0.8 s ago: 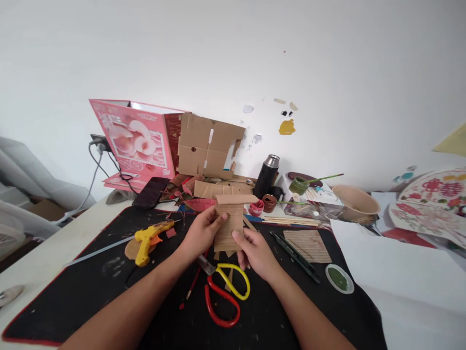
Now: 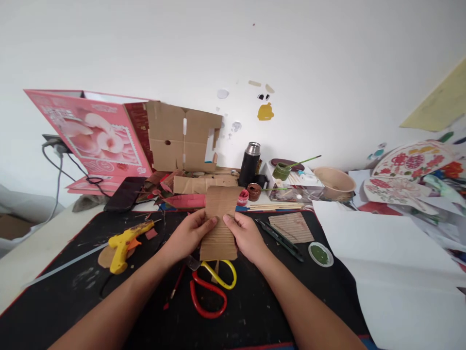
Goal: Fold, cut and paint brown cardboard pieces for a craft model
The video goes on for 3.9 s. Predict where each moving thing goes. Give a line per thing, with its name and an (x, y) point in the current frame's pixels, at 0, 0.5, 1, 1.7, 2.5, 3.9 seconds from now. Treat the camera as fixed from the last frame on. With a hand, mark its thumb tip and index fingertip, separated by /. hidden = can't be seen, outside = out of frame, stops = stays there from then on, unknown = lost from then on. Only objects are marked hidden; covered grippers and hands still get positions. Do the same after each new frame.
brown corrugated cardboard strip: (220, 223) (221, 221) (221, 220) (227, 210) (225, 212) (223, 220)
left hand: (223, 218)/(222, 220) (222, 217)/(222, 221) (215, 211)/(222, 217) (219, 225)/(220, 214) (223, 229)/(221, 228) (207, 209)/(210, 204)
right hand: (222, 215)/(223, 225) (223, 213)/(224, 223) (225, 211)/(226, 222) (234, 206)/(232, 212) (234, 209)/(236, 223) unknown

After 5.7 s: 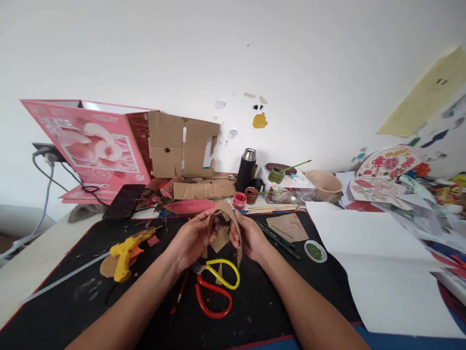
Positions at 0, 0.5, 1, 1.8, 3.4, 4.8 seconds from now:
brown corrugated cardboard strip: (225, 210) (224, 210) (224, 211) (224, 209) (187, 204) (216, 230)
left hand: (216, 223)/(215, 212) (214, 220)/(214, 211) (211, 218)/(213, 210) (203, 212)/(203, 222) (187, 201)/(181, 199) (207, 209)/(220, 206)

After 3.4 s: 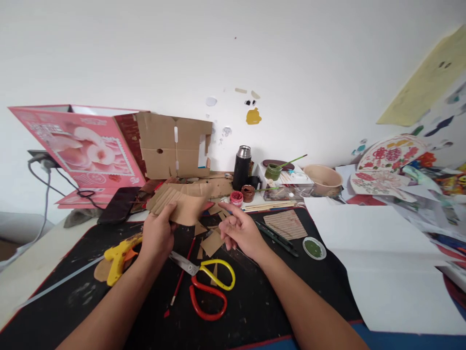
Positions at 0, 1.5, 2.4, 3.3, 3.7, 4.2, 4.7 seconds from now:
brown corrugated cardboard strip: (179, 205) (209, 230) (211, 231) (210, 231) (210, 231) (208, 231) (204, 232)
left hand: (179, 202)/(174, 201) (200, 210)/(215, 206) (200, 210)/(221, 211) (202, 210)/(220, 213) (202, 214)/(217, 214) (201, 222)/(214, 215) (201, 230)/(214, 202)
right hand: (218, 222)/(217, 207) (217, 218)/(224, 232) (219, 215)/(224, 232) (218, 216)/(224, 233) (217, 217)/(222, 233) (216, 219)/(219, 232) (212, 222)/(220, 237)

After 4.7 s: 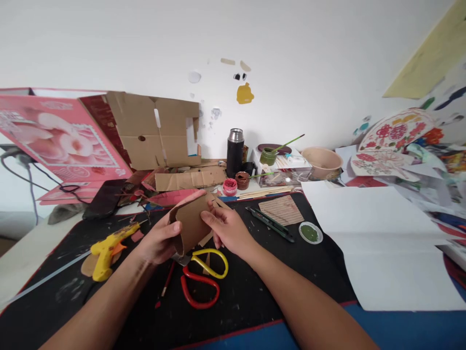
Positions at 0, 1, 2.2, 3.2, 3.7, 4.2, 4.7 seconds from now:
brown corrugated cardboard strip: (191, 223) (162, 203) (167, 206) (173, 210) stops
scissors with red and yellow handles: (198, 270) (188, 273) (207, 276) (215, 301) (220, 290) (221, 304) (199, 308)
left hand: (183, 221)/(202, 191) (143, 183)/(154, 181) (159, 187)/(156, 178) (174, 192)/(164, 179) (169, 190)/(164, 180) (171, 190)/(165, 179) (181, 196)/(167, 179)
right hand: (199, 212)/(210, 227) (183, 274)/(191, 257) (217, 285)/(214, 275) (218, 271)/(217, 309) (237, 258)/(206, 271) (224, 266)/(204, 280) (175, 291)/(200, 304)

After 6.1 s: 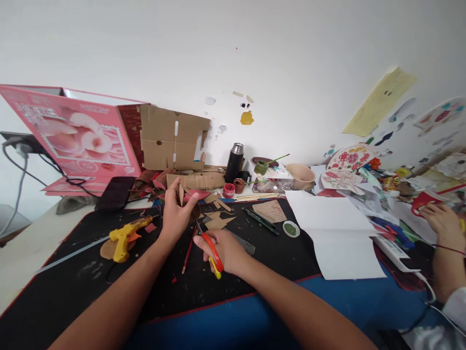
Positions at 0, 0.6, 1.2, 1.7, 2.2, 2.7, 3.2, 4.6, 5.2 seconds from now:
right hand: (189, 238)/(203, 251) (189, 236)/(203, 249) (188, 239)/(201, 251) (190, 245)/(201, 252) (198, 245)/(200, 250) (187, 250)/(196, 248) (182, 250)/(194, 251) (191, 244)/(203, 252) (190, 245)/(206, 252)

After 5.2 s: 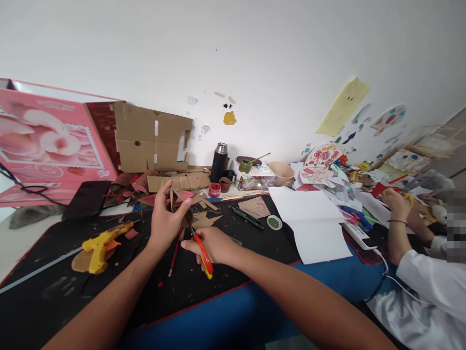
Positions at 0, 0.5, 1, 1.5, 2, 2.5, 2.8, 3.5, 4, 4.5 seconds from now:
brown corrugated cardboard strip: (179, 209) (179, 210) (176, 208) (195, 199) (194, 200) (198, 201) (200, 202) (201, 205) (203, 209) (201, 211)
scissors with red and yellow handles: (201, 249) (200, 245) (199, 247) (212, 235) (212, 232) (212, 230) (213, 229) (217, 229) (213, 235) (211, 238)
left hand: (190, 198)/(173, 181) (191, 199)/(174, 182) (190, 199)/(170, 182) (188, 200)/(168, 177) (188, 203)/(185, 208) (188, 205)/(187, 197) (189, 206)/(186, 192) (193, 211)/(189, 196) (195, 214)/(189, 198) (193, 213)/(189, 201)
right hand: (176, 247)/(194, 253) (188, 243)/(195, 254) (191, 245)/(197, 254) (196, 228)/(205, 237) (194, 227)/(200, 231) (196, 227)/(200, 231) (200, 220)/(202, 230) (201, 220)/(210, 234) (200, 224)/(206, 240) (201, 230)/(203, 243)

